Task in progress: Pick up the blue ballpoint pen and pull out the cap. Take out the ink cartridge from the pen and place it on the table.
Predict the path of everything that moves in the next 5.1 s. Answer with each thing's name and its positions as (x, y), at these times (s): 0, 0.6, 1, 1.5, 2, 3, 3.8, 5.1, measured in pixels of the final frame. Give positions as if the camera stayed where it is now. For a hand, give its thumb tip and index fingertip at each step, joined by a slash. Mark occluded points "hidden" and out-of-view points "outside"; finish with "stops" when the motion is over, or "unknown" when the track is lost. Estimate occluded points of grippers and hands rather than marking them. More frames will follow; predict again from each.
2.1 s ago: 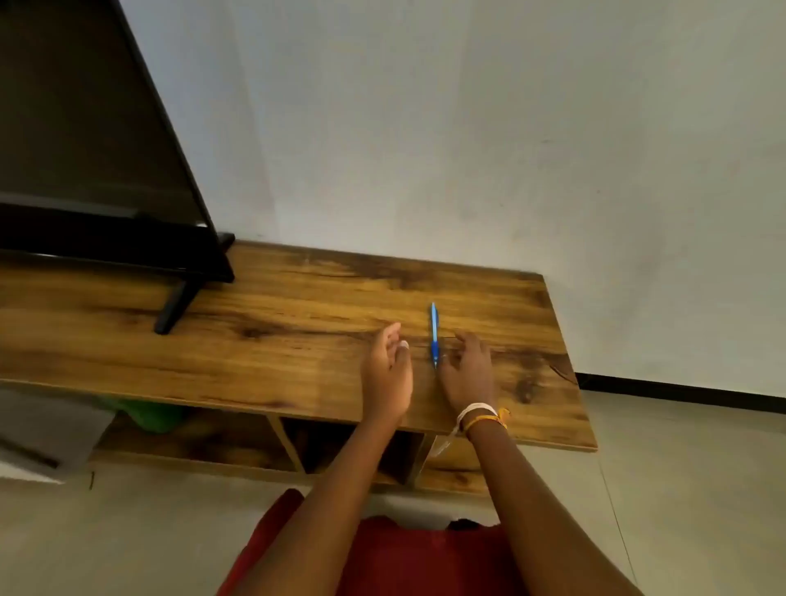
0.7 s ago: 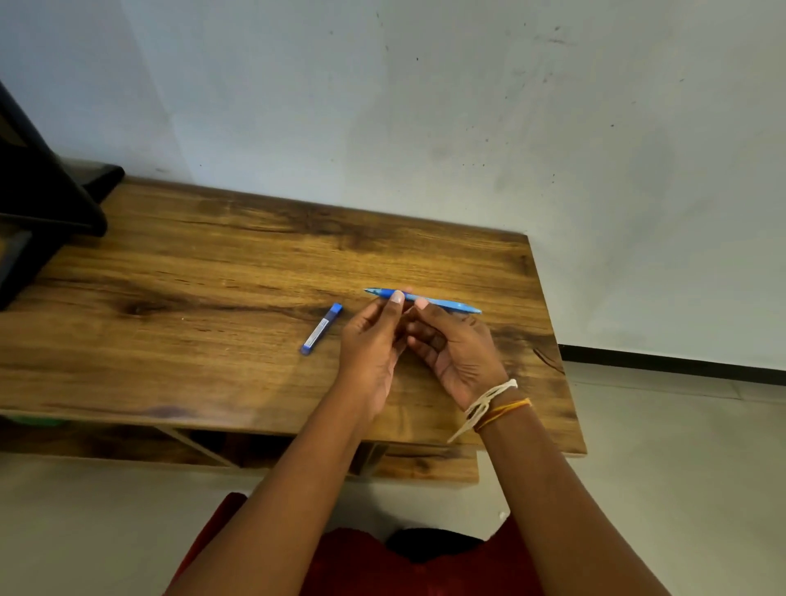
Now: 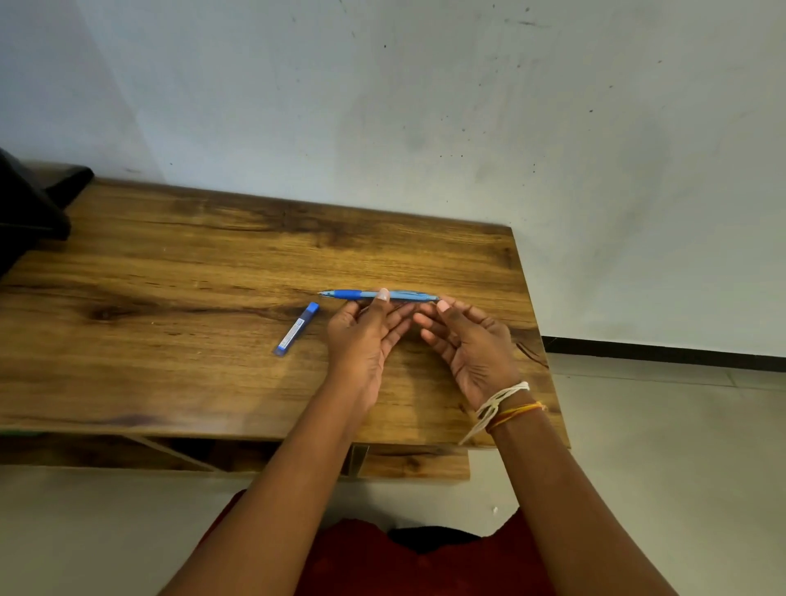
blue mechanical pencil: (381, 295) (370, 296) (367, 295) (368, 296) (369, 296) (370, 296) (376, 298) (409, 285)
small pencil end cap: (438, 299) (425, 299) (446, 303) (468, 309) stops
tiny white pencil eraser: hidden hidden (419, 295) (420, 295) (422, 298) (467, 332) (482, 339) (477, 340)
left hand: (386, 289)/(390, 288) (374, 288)/(384, 294) (372, 286)/(380, 296) (374, 288)/(385, 297) (376, 288)/(388, 292) (377, 288)/(386, 295) (384, 292)/(391, 301) (262, 285)/(264, 281)
right hand: (439, 302)/(431, 297) (425, 301)/(422, 295) (463, 298)/(465, 289) (468, 307)/(474, 306) (418, 305)/(420, 299) (468, 326)/(467, 327) (485, 335)/(489, 334) (341, 317)/(344, 304)

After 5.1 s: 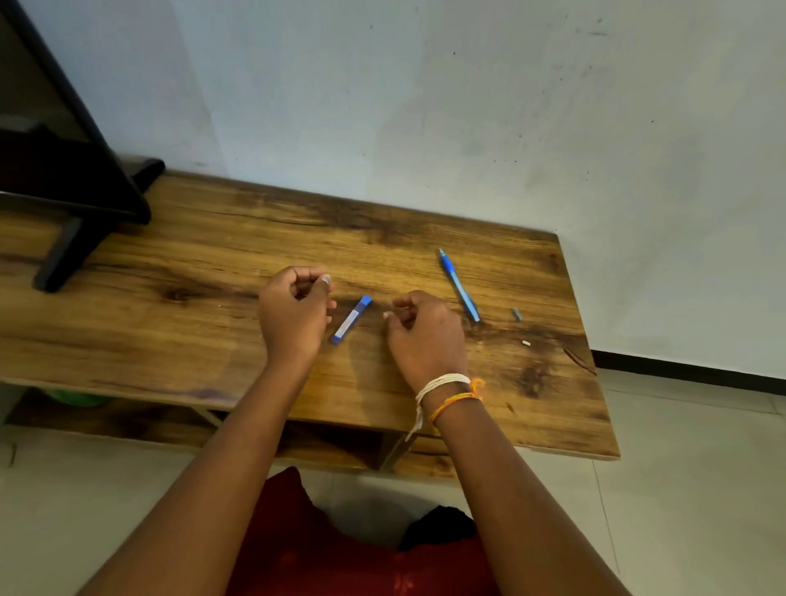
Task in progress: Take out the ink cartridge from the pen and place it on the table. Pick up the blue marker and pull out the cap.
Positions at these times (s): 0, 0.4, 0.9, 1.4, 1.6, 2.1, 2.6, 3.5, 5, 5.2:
translucent blue lead case with white label: (351, 320) (346, 315) (351, 300) (338, 287) (339, 289) (338, 287) (341, 287) (339, 291) (320, 277) (321, 274)
blue lead case cap: (366, 300) (370, 303) (378, 300) (364, 286) (365, 289) (386, 295) (405, 300) (409, 295) stops
left hand: (320, 276)/(322, 273) (346, 322)/(346, 301) (339, 299)/(349, 288) (341, 278)/(339, 275) (339, 279)/(340, 280) (340, 277)/(344, 279) (342, 274)/(340, 279) (341, 280)/(330, 265) (322, 265)/(318, 269) (322, 262)/(319, 268)
right hand: (392, 311)/(394, 299) (352, 307)/(370, 295) (361, 305)/(361, 293) (365, 285)/(369, 280) (367, 289)/(367, 286) (387, 286)/(389, 283) (415, 287)/(412, 293) (360, 312)/(353, 302) (379, 273)/(379, 262) (374, 272)/(380, 256)

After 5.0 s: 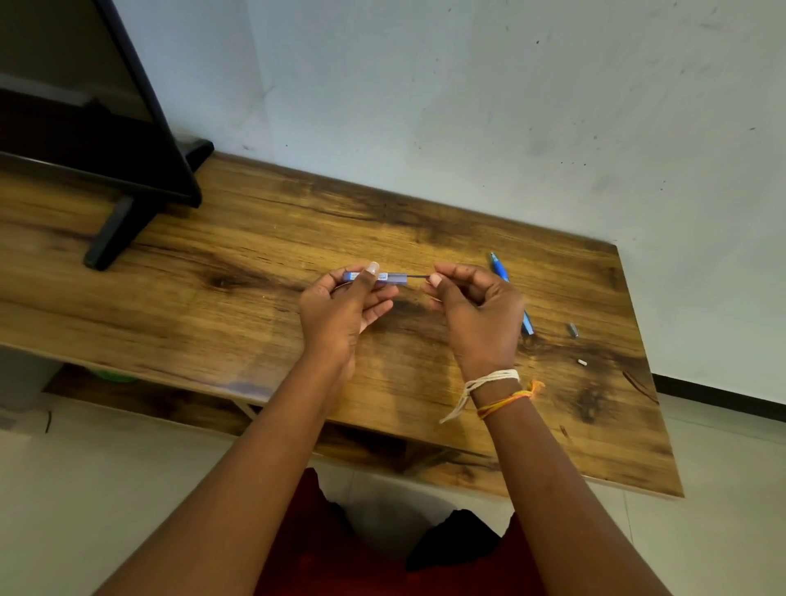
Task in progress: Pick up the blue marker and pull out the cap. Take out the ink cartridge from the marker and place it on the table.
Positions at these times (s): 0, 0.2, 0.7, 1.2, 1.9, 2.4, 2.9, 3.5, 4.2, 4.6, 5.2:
blue mechanical pencil: (506, 279) (506, 279) (506, 279) (506, 279) (506, 279) (506, 279) (506, 279) (506, 279) (595, 306) (605, 328) (544, 289)
translucent blue lead case with white label: (375, 278) (377, 276) (380, 275) (389, 278) (418, 288) (419, 292) (393, 309) stops
thin graphite pencil lead: (419, 276) (420, 274) (425, 267) (458, 261) (445, 277) (437, 279) (459, 280) (541, 290) (610, 312) (606, 316) (550, 291)
left hand: (375, 265)/(369, 268) (377, 262)/(372, 268) (379, 262)/(374, 269) (392, 270)/(387, 274) (420, 286)/(410, 285) (424, 298)/(422, 280) (394, 301)/(393, 288) (477, 301)/(476, 277) (530, 329)/(534, 301) (522, 328)/(517, 318) (494, 274)/(501, 281)
right hand: (435, 278)/(437, 267) (431, 277)/(439, 260) (445, 265)/(449, 253) (489, 263)/(495, 250) (447, 295)/(457, 276) (445, 300)/(455, 280) (477, 285)/(492, 279) (556, 299)/(565, 292) (632, 316)/(637, 310) (625, 318)/(632, 314) (576, 295)/(584, 290)

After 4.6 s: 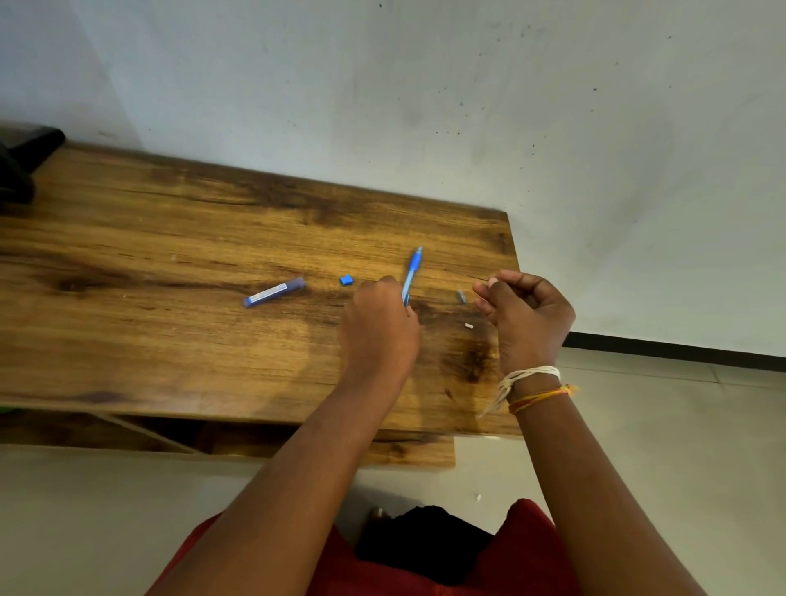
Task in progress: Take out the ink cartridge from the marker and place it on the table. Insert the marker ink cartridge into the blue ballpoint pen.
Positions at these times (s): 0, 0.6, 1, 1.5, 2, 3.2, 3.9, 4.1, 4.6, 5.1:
blue mechanical pencil: (408, 285) (335, 251) (321, 244) (313, 245) (320, 241) (338, 251) (336, 255) (335, 255) (338, 255) (343, 256)
thin graphite pencil lead: (475, 279) (412, 260) (387, 249) (379, 252) (385, 252) (389, 250) (387, 238) stops
left hand: (404, 300)/(400, 291) (364, 249)/(370, 255) (345, 233)/(363, 250) (339, 234)/(360, 250) (354, 235)/(367, 246) (372, 245)/(382, 250) (366, 238)/(380, 246) (364, 237)/(377, 246) (371, 240)/(383, 249) (377, 243)/(389, 252)
right hand: (491, 279)/(496, 274) (437, 261)/(442, 255) (415, 251)/(421, 246) (406, 253)/(412, 248) (404, 253)/(411, 250) (390, 255)/(399, 238) (410, 260)/(399, 230) (411, 262)/(397, 229) (394, 252)/(397, 231) (399, 245)/(397, 239)

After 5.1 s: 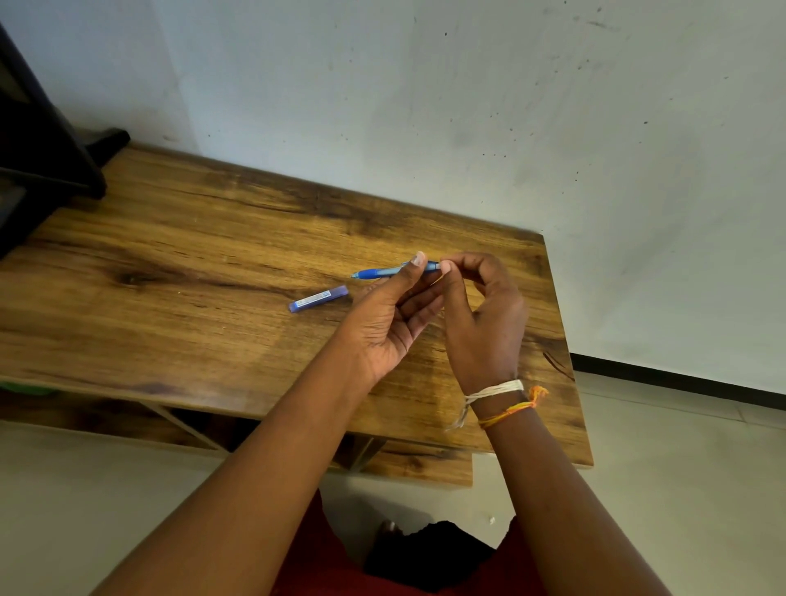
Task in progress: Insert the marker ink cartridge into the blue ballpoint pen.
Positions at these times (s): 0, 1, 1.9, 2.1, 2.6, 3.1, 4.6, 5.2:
blue mechanical pencil: (397, 270) (380, 271) (379, 270) (384, 270) (388, 270) (394, 278) (370, 273) (366, 272)
tiny white pencil eraser: hidden hidden hidden hidden hidden (503, 344) (428, 280) (415, 274)
left hand: (428, 260)/(438, 270) (408, 255)/(422, 268) (408, 254)/(422, 267) (413, 256)/(424, 269) (420, 258)/(432, 266) (432, 266)/(444, 274) (404, 263)/(413, 275) (398, 260)/(407, 272)
right hand: (449, 263)/(447, 258) (487, 254)/(478, 250) (490, 252)/(482, 249) (486, 252)/(479, 248) (446, 266)/(439, 249) (521, 285)/(512, 264) (428, 285)/(433, 267) (419, 274)/(428, 265)

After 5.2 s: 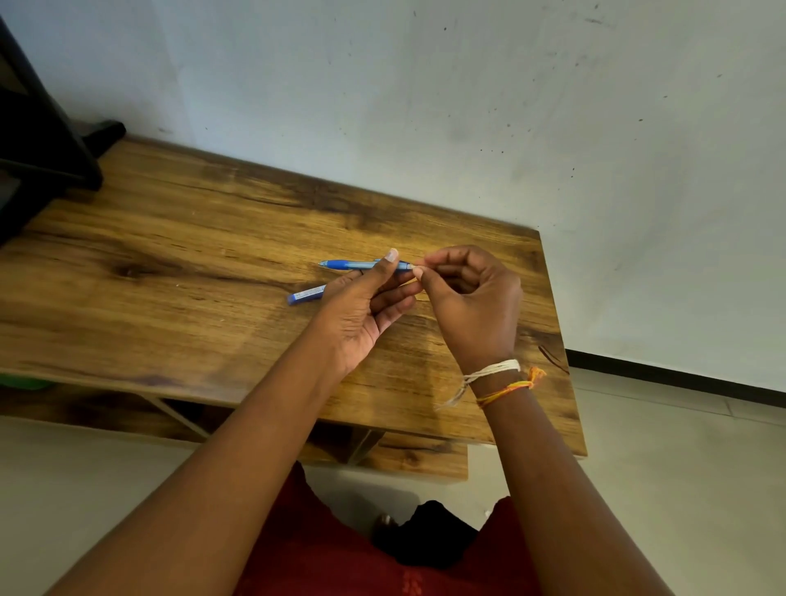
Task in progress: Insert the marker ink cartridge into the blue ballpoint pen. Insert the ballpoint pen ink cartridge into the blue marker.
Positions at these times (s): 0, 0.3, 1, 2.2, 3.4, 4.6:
blue mechanical pencil: (366, 265) (367, 266) (366, 269) (388, 274) (373, 268) (415, 269)
small pencil end cap: hidden hidden hidden hidden (432, 276) (477, 267)
left hand: (398, 254)/(406, 266) (402, 257)/(411, 266) (407, 263)/(413, 271) (426, 269)/(432, 278) (416, 267)/(418, 265) (398, 255)/(403, 264)
right hand: (419, 267)/(428, 258) (424, 266)/(430, 257) (423, 276)/(425, 268) (473, 294)/(476, 292) (434, 280)/(438, 273) (453, 274)/(457, 266)

